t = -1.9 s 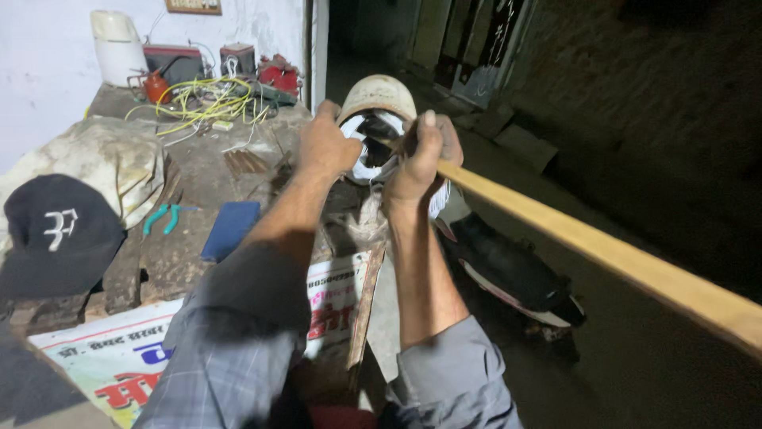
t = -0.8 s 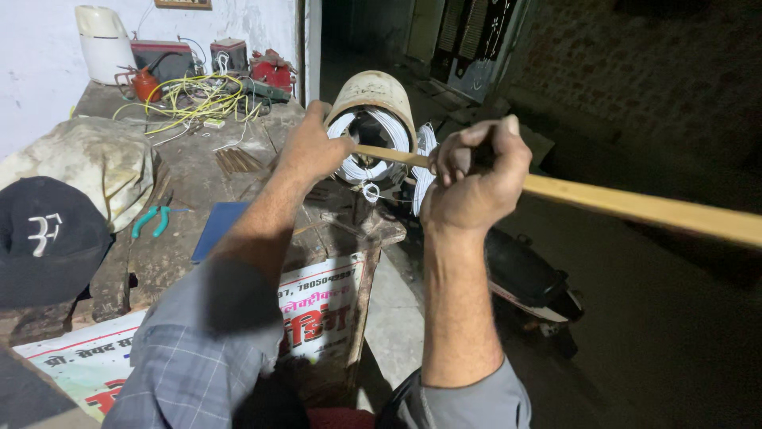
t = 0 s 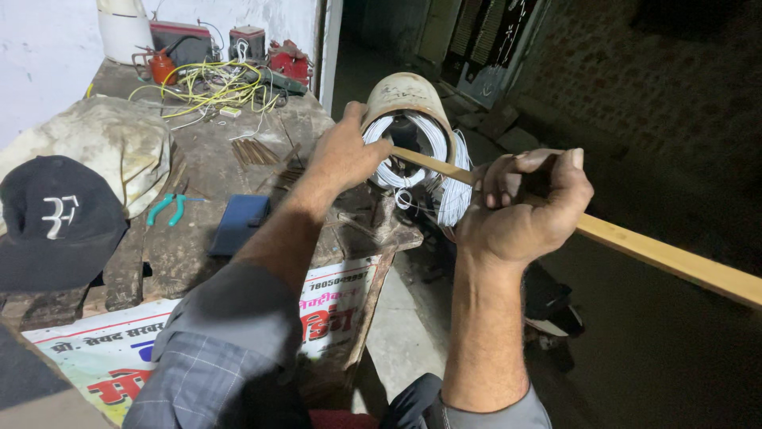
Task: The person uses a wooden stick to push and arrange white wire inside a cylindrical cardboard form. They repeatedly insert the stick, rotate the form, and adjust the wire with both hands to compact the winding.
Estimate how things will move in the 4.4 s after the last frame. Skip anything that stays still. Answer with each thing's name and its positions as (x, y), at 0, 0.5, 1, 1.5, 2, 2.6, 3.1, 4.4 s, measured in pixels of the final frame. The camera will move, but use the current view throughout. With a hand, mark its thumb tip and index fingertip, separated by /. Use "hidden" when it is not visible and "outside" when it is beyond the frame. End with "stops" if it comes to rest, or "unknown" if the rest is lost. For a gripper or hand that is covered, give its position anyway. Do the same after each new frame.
long wooden stick: (583, 224) (596, 230) (578, 247) (591, 220) (586, 230) (592, 232) (591, 229) (585, 225)
left hand: (384, 148)/(362, 108) (376, 141)/(360, 108) (375, 139)/(362, 107) (374, 139)/(362, 105) (379, 145)/(360, 108) (379, 150)/(356, 113) (379, 149)/(357, 113) (386, 189)/(385, 166)
right hand: (579, 159)/(524, 171) (583, 157)/(528, 171) (520, 146)/(480, 161) (545, 147)/(500, 162) (547, 154)/(505, 167) (552, 155)/(504, 170) (561, 157)/(519, 169) (549, 151)/(510, 163)

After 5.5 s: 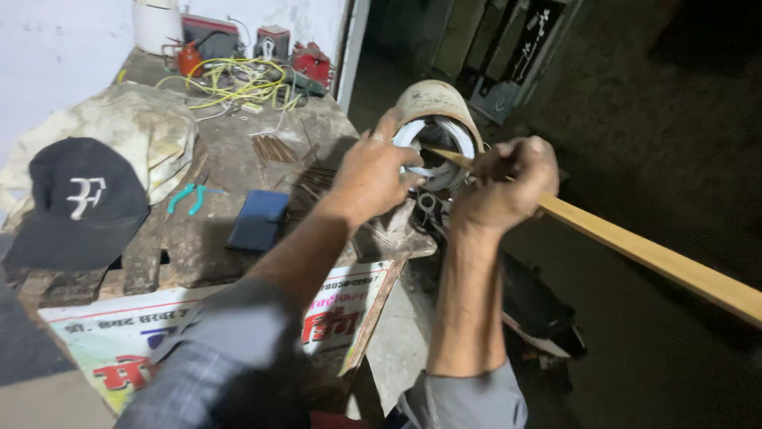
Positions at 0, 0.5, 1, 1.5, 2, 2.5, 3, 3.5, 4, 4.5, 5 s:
long wooden stick: (583, 223) (616, 242) (617, 228) (564, 234) (541, 232) (529, 245) (492, 267) (501, 255) (522, 266) (493, 261) (510, 250)
left hand: (417, 183)/(418, 166) (428, 184)/(430, 168) (442, 185)/(428, 123) (450, 192)/(438, 119) (460, 199)/(424, 124) (468, 188)/(431, 123) (463, 185)/(432, 124) (468, 196)/(431, 125) (463, 188)/(429, 125) (460, 191)/(430, 125) (467, 195)/(429, 128)
right hand: (546, 145)/(515, 155) (527, 134)/(499, 144) (657, 213)/(672, 150) (561, 229)/(538, 183) (483, 226)/(482, 192) (471, 234)/(475, 231) (458, 306)/(458, 292) (453, 251)/(450, 241) (478, 278)/(475, 270) (459, 307)/(467, 294) (455, 246)/(467, 244)

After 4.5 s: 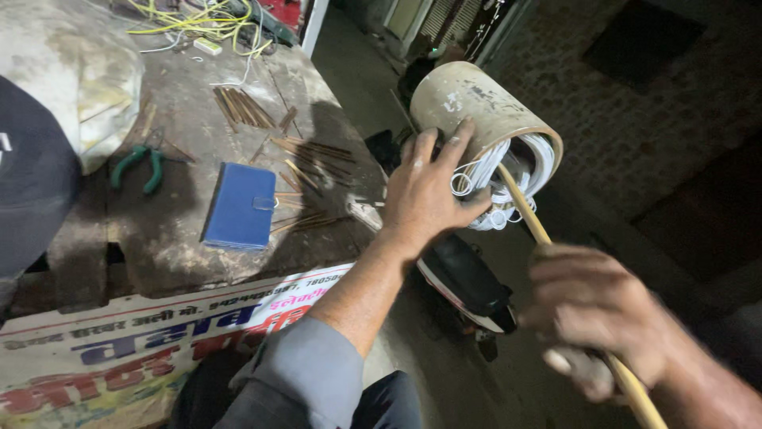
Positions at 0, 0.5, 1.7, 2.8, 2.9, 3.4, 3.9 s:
long wooden stick: (576, 298) (584, 283) (608, 314) (587, 305) (592, 312) (611, 309) (577, 296)
left hand: (488, 195)/(470, 118) (499, 202)/(468, 122) (499, 201)/(476, 123) (502, 204)/(478, 129) (498, 205)/(475, 130) (490, 200)/(471, 126) (489, 198)/(469, 127)
right hand: (541, 347)/(535, 327) (519, 271)/(523, 266) (550, 313)/(551, 309) (526, 291)/(523, 281) (535, 303)/(534, 295) (609, 413)/(585, 372) (541, 327)/(531, 301)

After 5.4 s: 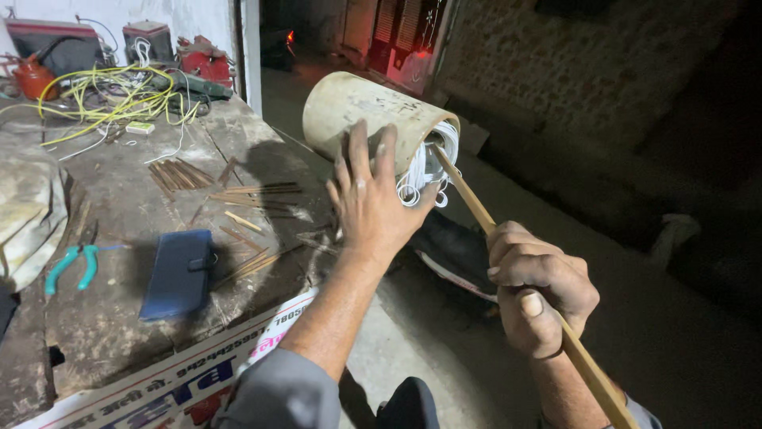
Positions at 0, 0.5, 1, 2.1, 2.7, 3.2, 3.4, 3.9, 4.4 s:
long wooden stick: (533, 288) (535, 292) (534, 291) (611, 287) (587, 294) (571, 299) (559, 297) (523, 400) (517, 374)
beige cylinder with white wire winding: (381, 126) (380, 128) (384, 126) (385, 143) (391, 148) (397, 153) (398, 152) (356, 166) (360, 147)
left hand: (433, 189)/(392, 126) (428, 179)/(398, 117) (428, 184)/(406, 116) (324, 179)/(298, 122) unknown
right hand: (527, 301)/(505, 281) (529, 296)/(506, 285) (514, 272)/(496, 270) (690, 343)/(645, 346) unknown

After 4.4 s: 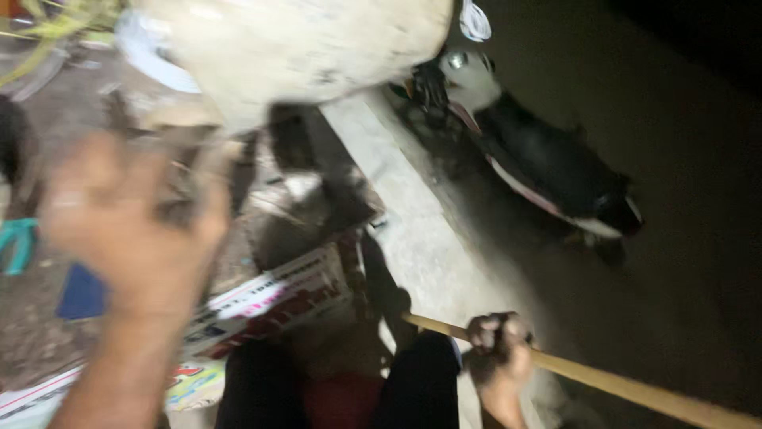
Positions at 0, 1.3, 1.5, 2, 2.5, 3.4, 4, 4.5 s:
long wooden stick: (571, 371) (515, 270) (497, 270) (405, 286) (370, 283) (423, 254) (434, 319) (390, 282)
beige cylinder with white wire winding: (298, 48) outside outside outside outside outside outside outside
left hand: (222, 166)/(183, 154) (241, 15)/outside (245, 57)/outside (185, 18)/outside (215, 40)/outside (188, 37)/outside (189, 24)/outside (177, 15)/outside
right hand: (515, 329)/(495, 331) (647, 236)/(489, 199) (576, 221)/(451, 200) (364, 223)/(328, 204) (370, 155)/(303, 166) (383, 102)/(333, 105) (326, 164)/(343, 163) (320, 83)/(287, 71)

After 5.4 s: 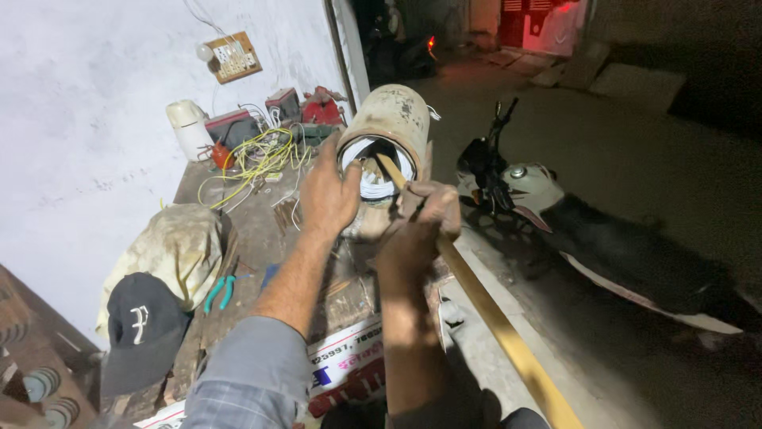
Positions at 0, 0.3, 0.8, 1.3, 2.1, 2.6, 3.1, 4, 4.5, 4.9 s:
long wooden stick: (479, 296) (482, 294) (478, 283) (461, 283) (457, 322) (484, 307) (459, 293) (510, 276) (496, 242) (463, 244)
beige cylinder with white wire winding: (386, 139) (385, 141) (384, 140) (386, 139) (387, 145) (384, 144) (382, 145) (380, 139) (356, 141) (352, 144)
left hand: (355, 159)/(336, 127) (358, 165)/(336, 133) (355, 163)/(337, 135) (353, 162)/(338, 131) (358, 168)/(341, 139) (363, 161)/(342, 135) (360, 163)/(341, 145) (381, 164)/(359, 133) (383, 217)/(348, 164) (389, 231)/(355, 175)
right hand: (451, 197)/(413, 194) (451, 191)/(422, 192) (430, 174)/(421, 177) (419, 182)/(411, 191) (436, 243)/(421, 248) (468, 245)/(449, 260) (425, 211)/(430, 215) (531, 271)/(524, 222) (401, 190)/(408, 176) (478, 267)/(460, 248)

